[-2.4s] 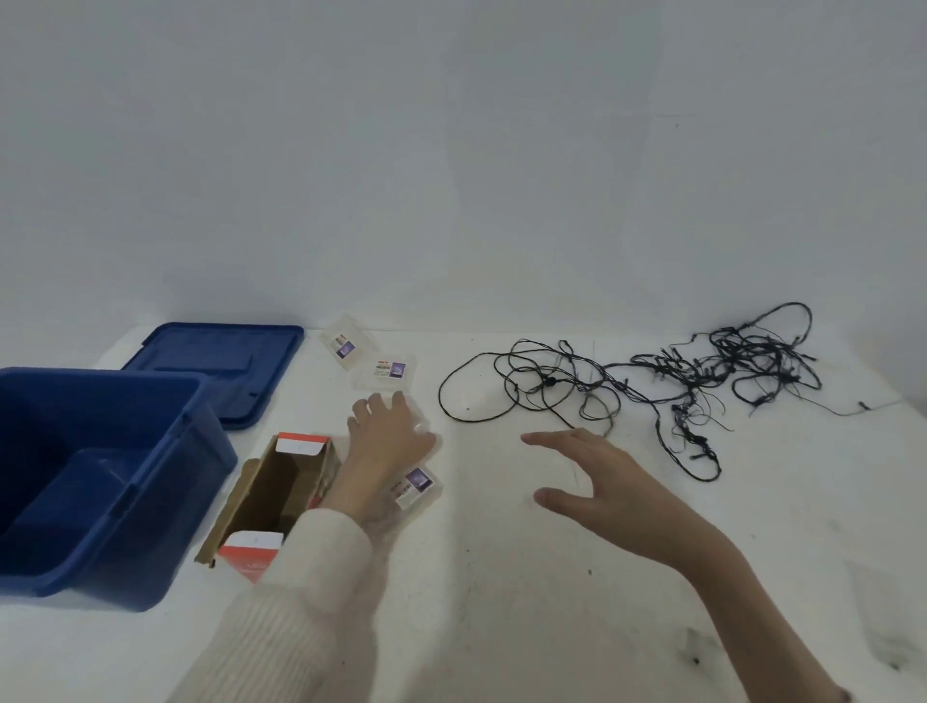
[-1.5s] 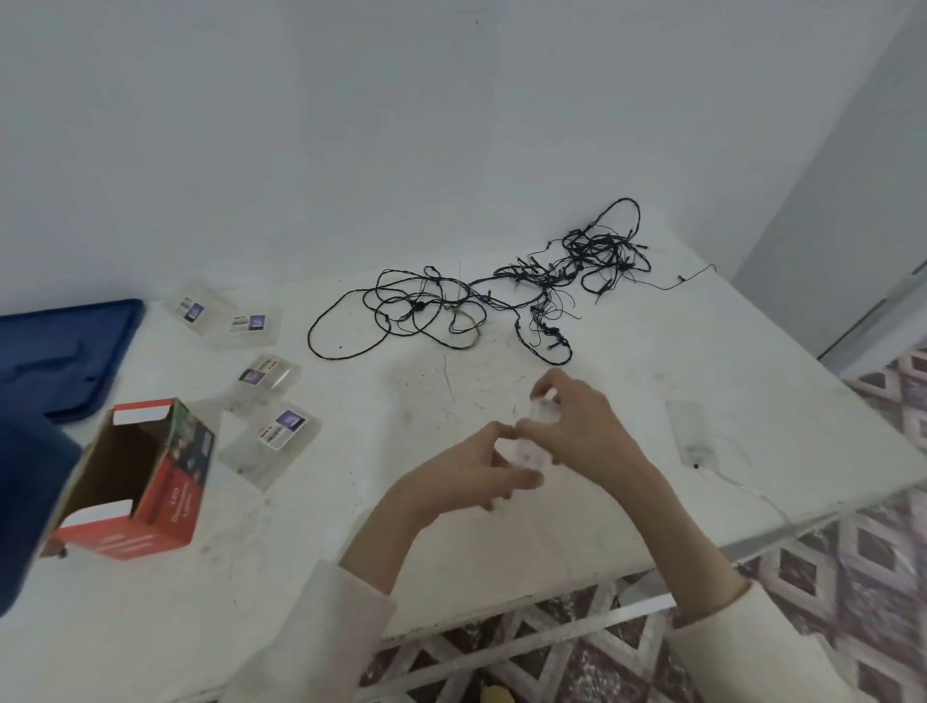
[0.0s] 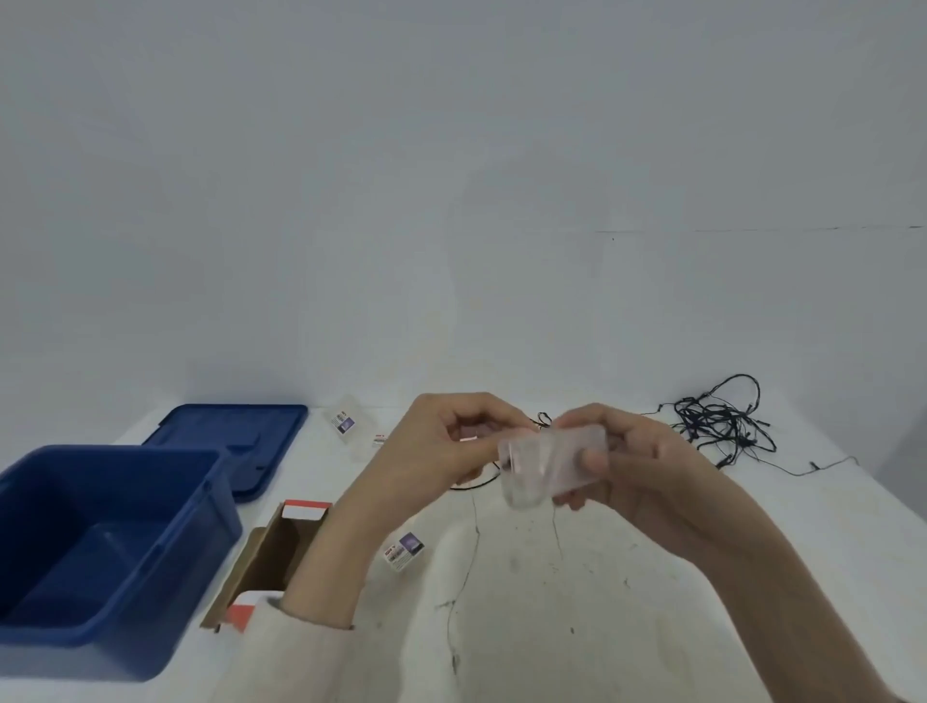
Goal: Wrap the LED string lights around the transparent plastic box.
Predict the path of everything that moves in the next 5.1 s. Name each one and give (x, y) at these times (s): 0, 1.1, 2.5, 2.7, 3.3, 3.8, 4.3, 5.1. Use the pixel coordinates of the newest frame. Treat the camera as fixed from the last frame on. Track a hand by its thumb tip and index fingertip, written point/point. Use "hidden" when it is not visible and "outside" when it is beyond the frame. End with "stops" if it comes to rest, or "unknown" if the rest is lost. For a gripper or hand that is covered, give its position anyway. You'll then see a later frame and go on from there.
LED string lights with clear battery box: (550, 464) (556, 368) (519, 428) (531, 424) (582, 368) (553, 390) (572, 362) (547, 396)
left hand: (541, 448)/(541, 437) (544, 490)/(559, 485) (513, 392)/(516, 406) (497, 394)/(511, 393) (554, 473)/(563, 487) (510, 403)/(527, 417) (542, 471)/(562, 467) (529, 449)/(555, 439)
right hand: (572, 472)/(545, 439) (570, 380)/(586, 359) (516, 449)/(517, 417) (566, 445)/(547, 406) (590, 387)/(612, 369) (591, 416)/(559, 388) (581, 381)/(601, 363) (569, 406)/(552, 394)

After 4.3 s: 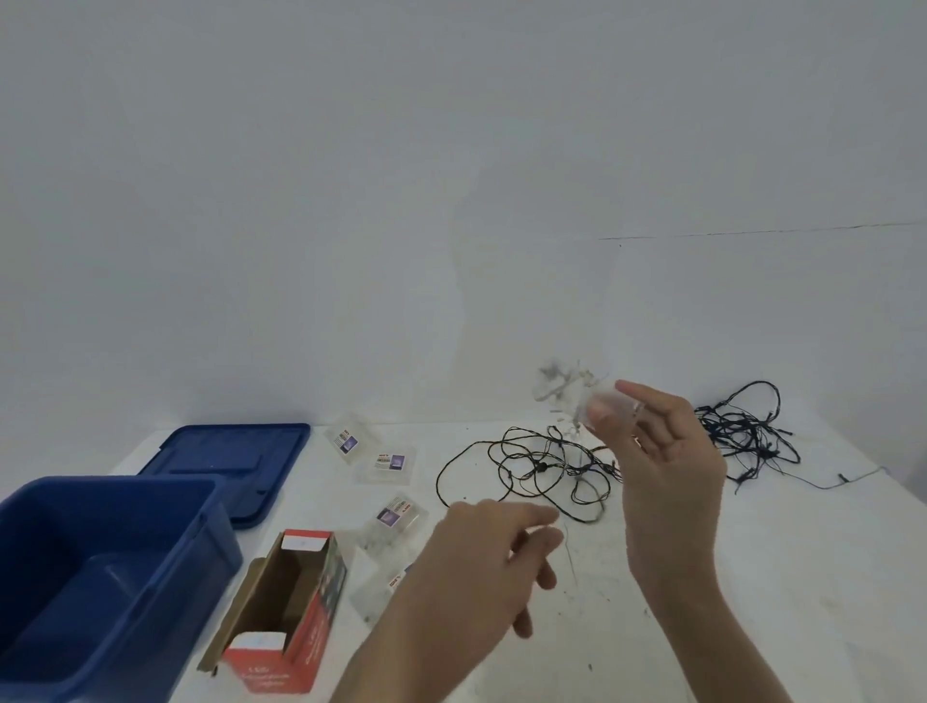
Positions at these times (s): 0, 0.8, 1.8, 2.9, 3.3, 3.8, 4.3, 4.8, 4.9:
LED string lights with clear battery box: (584, 396) (555, 432) (539, 484) (506, 457) (501, 477) (520, 478) (529, 399) (524, 422) (524, 424)
clear plastic case with purple label: (387, 464) (387, 464) (387, 464) (387, 464) (387, 464) (396, 458) (469, 440) (486, 434) (485, 432)
left hand: (553, 508)/(575, 502) (538, 480)/(566, 471) (513, 526)/(518, 523) (505, 458)/(523, 482) (499, 474)/(509, 492) (418, 458)/(364, 440) (470, 482)/(464, 398) (504, 489)/(485, 376) (535, 474)/(445, 361)
right hand: (593, 407)/(615, 386) (581, 438)/(562, 421) (533, 492)/(527, 464) (517, 478)/(533, 465) (501, 478)/(493, 470) (518, 483)/(515, 478) (541, 393)/(524, 394) (528, 415)/(516, 409) (526, 420)/(514, 414)

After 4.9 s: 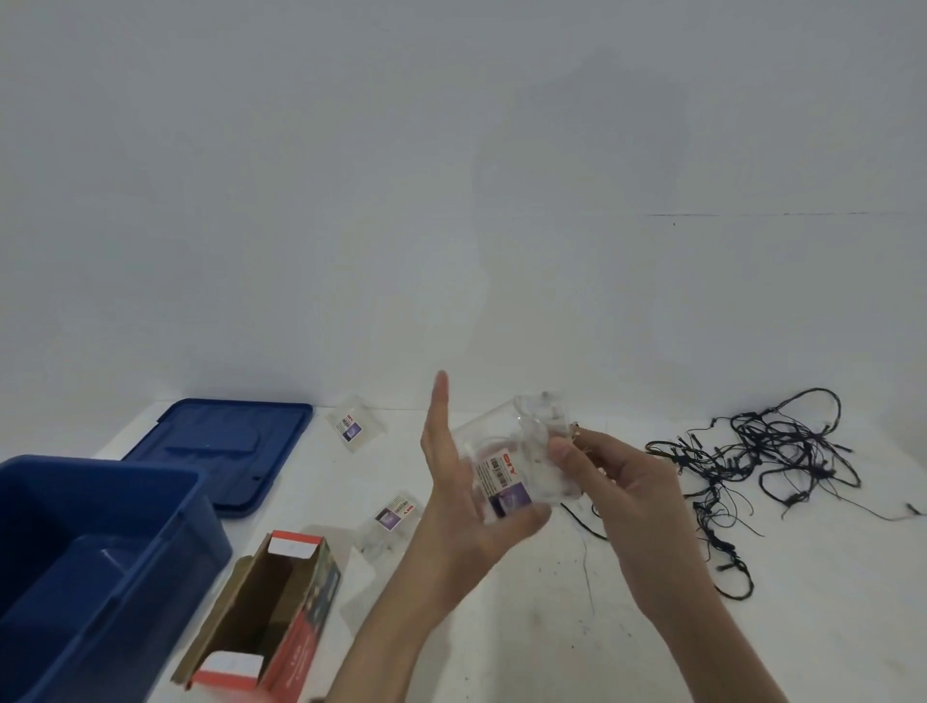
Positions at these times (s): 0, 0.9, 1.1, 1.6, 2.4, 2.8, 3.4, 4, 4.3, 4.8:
LED string lights with clear battery box: (549, 446) (514, 488) (506, 479) (522, 490) (503, 487) (505, 493) (494, 479) (481, 461) (489, 458) (476, 472)
clear plastic case with purple label: (501, 464) (487, 493) (486, 494) (487, 495) (484, 492) (485, 493) (480, 489) (473, 484) (485, 489) (471, 499)
left hand: (560, 515)/(456, 365) (465, 444)/(460, 394) (471, 443)/(465, 394) (461, 444)/(460, 398) (446, 431)/(452, 394) (446, 432)/(447, 393) (441, 428)/(436, 383) (444, 424)/(442, 380) (457, 427)/(461, 380) (440, 436)/(479, 420)
right hand: (552, 442)/(538, 433) (532, 477)/(527, 452) (538, 502)/(494, 498) (557, 482)/(552, 447) (572, 499)/(525, 486) (547, 526)/(525, 480) (555, 502)/(526, 447) (519, 487)/(507, 416) (518, 465)/(513, 429) (495, 493)/(482, 447)

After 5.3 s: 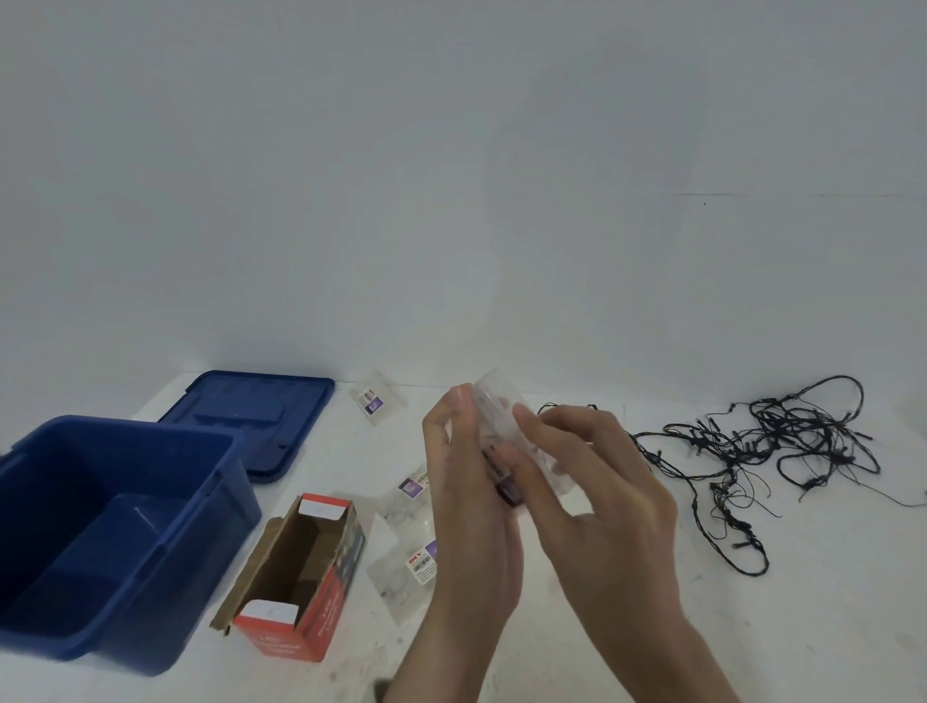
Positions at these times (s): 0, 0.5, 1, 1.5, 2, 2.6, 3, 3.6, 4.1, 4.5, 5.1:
LED string lights with clear battery box: (513, 428) (493, 424) hidden hidden hidden hidden hidden hidden hidden hidden hidden
LED string lights with clear battery box: hidden hidden hidden hidden outside (869, 586) (656, 512) (624, 526) (648, 459) (624, 492) (637, 548)
clear plastic case with purple label: (508, 442) (495, 439) (503, 521) (496, 535) stops
left hand: (465, 383)/(495, 386) (472, 405)/(470, 384) (442, 471)/(436, 443) (484, 483)/(482, 454) (887, 657)/(908, 646) (881, 656)/(880, 643) (592, 472)/(619, 463) (607, 525)/(608, 509) (611, 536)/(646, 520) (626, 562)/(636, 540) (612, 549)/(640, 552)
right hand: (515, 441)/(514, 406) (475, 470)/(506, 393) (487, 532)/(513, 490) (490, 546)/(535, 472) (917, 692)/outside (845, 565)/(857, 514) (680, 523)/(667, 502) (619, 534)/(584, 508) (682, 486)/(679, 463) (647, 499)/(658, 482) (713, 616)/(658, 538)

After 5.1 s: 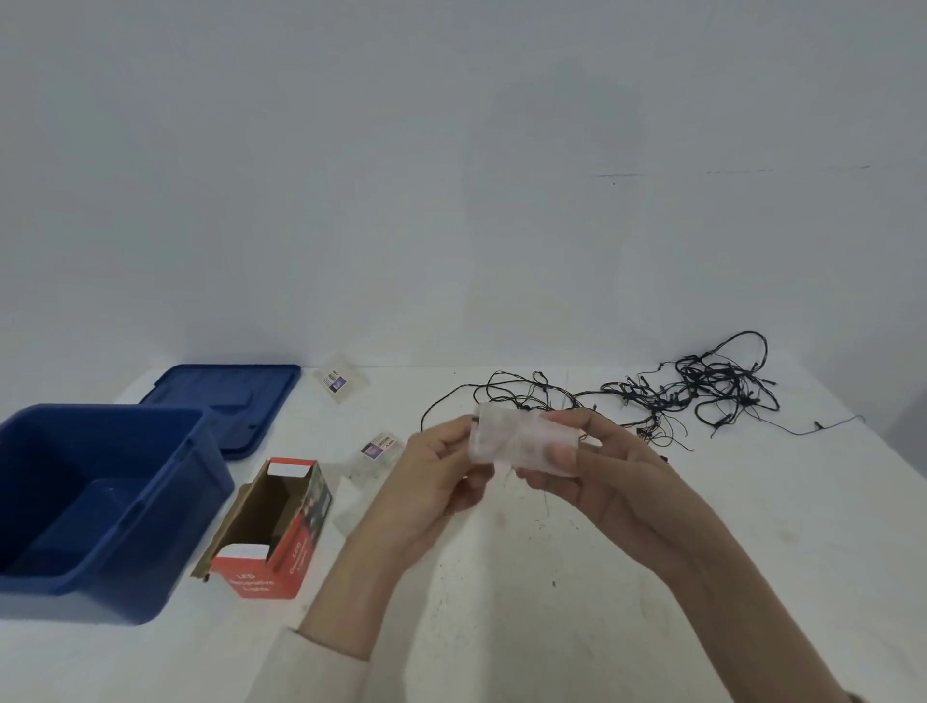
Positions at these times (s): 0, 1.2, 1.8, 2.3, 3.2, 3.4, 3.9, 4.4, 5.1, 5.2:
LED string lights with clear battery box: (524, 441) (512, 392) (518, 412) (557, 331) (484, 480) (525, 384) (532, 417) (529, 385) (503, 449) (499, 467)
left hand: (514, 452)/(531, 446) (505, 425)/(514, 428) (475, 422)/(486, 438) (494, 417)/(520, 386) (457, 357)/(469, 370) (475, 422)/(502, 419) (467, 430)/(513, 411) (493, 440)/(513, 430) (476, 399)/(493, 409) (491, 409)/(507, 414)
right hand: (561, 466)/(540, 432) (548, 411)/(518, 387) (517, 425)/(511, 403) (593, 344)/(574, 329) (503, 490)/(498, 447) (553, 406)/(547, 369) (539, 423)/(522, 400) (567, 405)/(551, 379) (513, 460)/(509, 430) (516, 473)/(510, 441)

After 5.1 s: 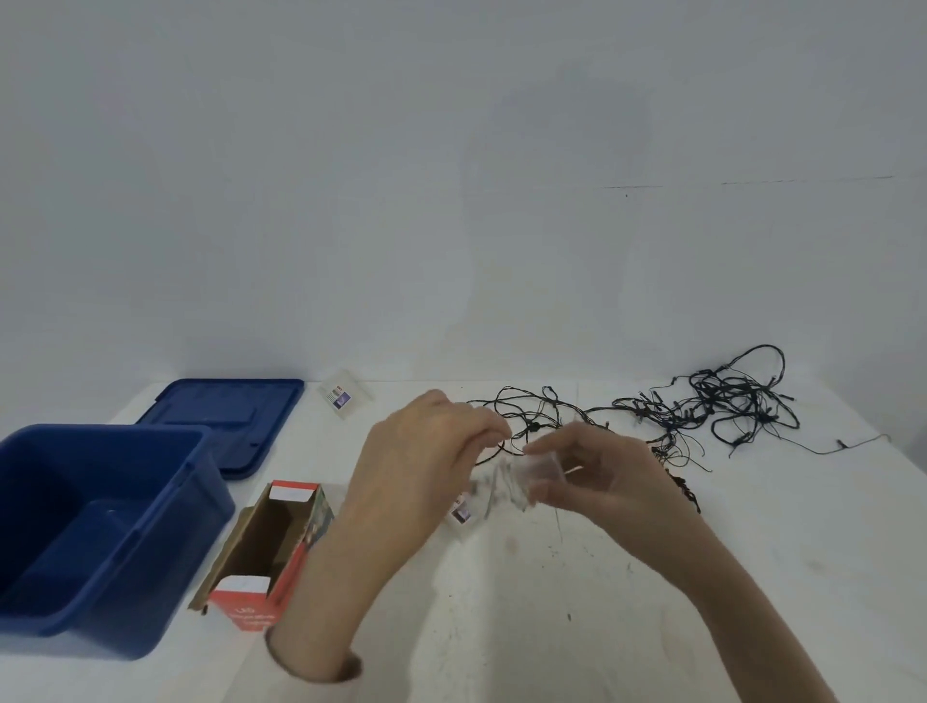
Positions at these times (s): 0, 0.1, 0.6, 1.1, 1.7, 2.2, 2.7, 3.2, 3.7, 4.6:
LED string lights with clear battery box: (519, 481) (514, 502) (513, 424) (479, 430) (443, 424) (460, 426) (459, 357) (480, 373) (466, 395) (457, 406)
clear plastic case with purple label: (343, 394) (343, 394) (343, 394) (343, 394) (343, 394) (345, 381) (424, 378) (443, 388) (448, 407) (443, 412)
open red cardboard box: (268, 554) (268, 554) (268, 554) (268, 554) (309, 556) (323, 558) (282, 528) stops
left hand: (489, 427)/(507, 437) (505, 438)/(522, 444) (499, 445)/(517, 442) (482, 439)/(494, 444) (383, 375)/(369, 377) (366, 391)/(323, 380) (470, 412)/(407, 326) (433, 347)/(433, 321) (432, 374)/(440, 344) (427, 372)/(467, 370)
right hand: (529, 493)/(525, 462) (533, 509)/(527, 474) (540, 437)/(522, 420) (488, 432)/(481, 404) (448, 428)/(439, 419) (464, 428)/(457, 418) (467, 354)/(459, 344) (488, 368)/(484, 350) (480, 398)/(476, 374) (477, 422)/(468, 389)

